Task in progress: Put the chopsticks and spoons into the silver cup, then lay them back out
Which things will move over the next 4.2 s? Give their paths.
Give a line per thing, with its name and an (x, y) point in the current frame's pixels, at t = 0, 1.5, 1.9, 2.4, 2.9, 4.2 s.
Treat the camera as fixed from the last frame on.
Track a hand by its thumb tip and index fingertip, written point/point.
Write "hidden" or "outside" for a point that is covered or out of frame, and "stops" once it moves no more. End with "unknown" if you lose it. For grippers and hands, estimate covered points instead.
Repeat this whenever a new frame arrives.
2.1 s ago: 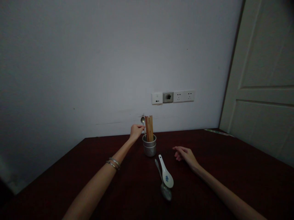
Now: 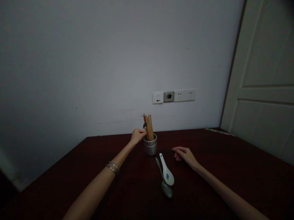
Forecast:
left hand: (146, 133)/(146, 134) (134, 132)/(135, 134) (130, 145)/(131, 147) (144, 161)/(145, 161) (158, 173)/(161, 171) (159, 173)/(161, 171)

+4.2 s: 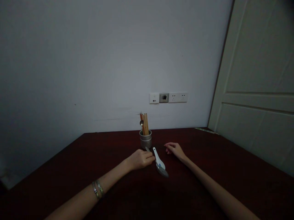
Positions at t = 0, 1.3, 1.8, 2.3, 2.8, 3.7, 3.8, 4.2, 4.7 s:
large metal spoon: (157, 164) (161, 145) (154, 136) (152, 134) (151, 134) (142, 120) (140, 120) (140, 124) (141, 128)
left hand: (152, 161)/(154, 160) (158, 146)/(160, 145) (154, 139)/(154, 139) (154, 137)/(152, 138) (153, 137)/(151, 137) (142, 118)/(141, 119) (141, 117)/(140, 119) (141, 121)/(139, 123) (142, 127)/(141, 129)
right hand: (166, 145)/(164, 146) (156, 148)/(153, 146) (153, 147)/(150, 143) (152, 145)/(149, 144) (152, 145)/(149, 145) (163, 140)/(160, 141) (168, 139)/(164, 141) (171, 141)/(168, 143) (170, 141)/(168, 144)

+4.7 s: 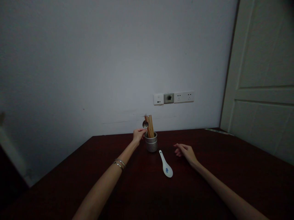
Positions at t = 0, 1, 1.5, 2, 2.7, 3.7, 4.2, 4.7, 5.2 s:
white ceramic spoon: (166, 166) (166, 166) (166, 166) (166, 166) (166, 166) (165, 165) (162, 149) (162, 143) (148, 140)
left hand: (147, 129)/(146, 132) (147, 133)/(146, 133) (148, 134)/(147, 134) (146, 133)/(144, 131) (136, 144)/(135, 142) (135, 146)/(136, 144) (136, 140)/(137, 145) (162, 153)/(163, 160) (142, 135)/(143, 140)
right hand: (177, 144)/(175, 147) (177, 145)/(174, 148) (176, 145)/(174, 148) (176, 146)/(174, 148) (163, 150)/(162, 148) (159, 153)/(158, 150) (161, 136)/(159, 133) (163, 131)/(163, 128) (157, 145)/(159, 143)

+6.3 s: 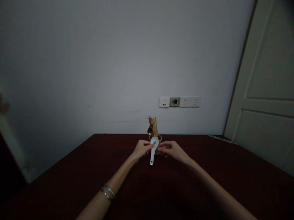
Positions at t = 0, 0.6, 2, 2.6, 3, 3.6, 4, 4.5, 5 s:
white ceramic spoon: (153, 149) (156, 147) (153, 139) stops
left hand: (155, 144)/(154, 150) (155, 147)/(155, 148) (151, 152)/(149, 158) (150, 152)/(149, 158) (145, 145)/(144, 143) (154, 148)/(152, 139) stops
right hand: (159, 150)/(157, 149) (158, 136)/(157, 138) (153, 135)/(154, 136) (154, 136)/(154, 136) (167, 143)/(165, 136) (161, 153)/(160, 142) (164, 148)/(161, 140) (156, 126)/(157, 123) (155, 126)/(154, 126)

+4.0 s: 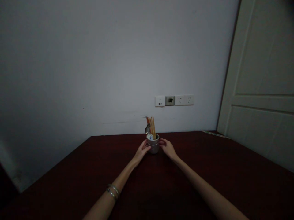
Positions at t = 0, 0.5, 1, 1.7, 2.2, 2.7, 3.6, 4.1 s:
left hand: (151, 146)/(148, 138) (150, 146)/(148, 139) (150, 146)/(148, 139) (150, 147)/(148, 139) (146, 150)/(143, 139) (142, 155)/(141, 146) (146, 154)/(139, 141) (157, 144)/(149, 134)
right hand: (162, 146)/(158, 139) (152, 125)/(153, 122) (151, 125)/(151, 125) (155, 128)/(155, 127) (168, 140)/(166, 139) (167, 154)/(167, 150) stops

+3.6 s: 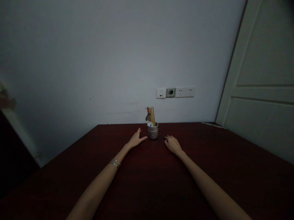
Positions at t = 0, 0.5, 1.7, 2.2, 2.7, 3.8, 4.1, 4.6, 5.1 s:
large metal spoon: (148, 119) (149, 119) (137, 116) (107, 119) hidden (97, 130) stops
white ceramic spoon: (150, 125) (150, 124) (140, 123) (109, 126) hidden (98, 137) stops
silver cup: (153, 131) (153, 131) (143, 129) (113, 133) hidden (104, 142) stops
bunch of wooden chopsticks: (152, 117) (152, 117) (141, 114) (112, 116) hidden (101, 125) stops
left hand: (146, 138)/(140, 128) (156, 130)/(149, 122) (146, 126)/(140, 122) (116, 129)/(111, 126) unknown
right hand: (165, 140)/(165, 138) (166, 140)/(165, 138) (166, 140)/(165, 138) (166, 141)/(165, 138) (165, 142)/(165, 139) (165, 141)/(164, 139) (151, 138)/(152, 133) (117, 129)/(118, 126) (103, 127)/(102, 127)

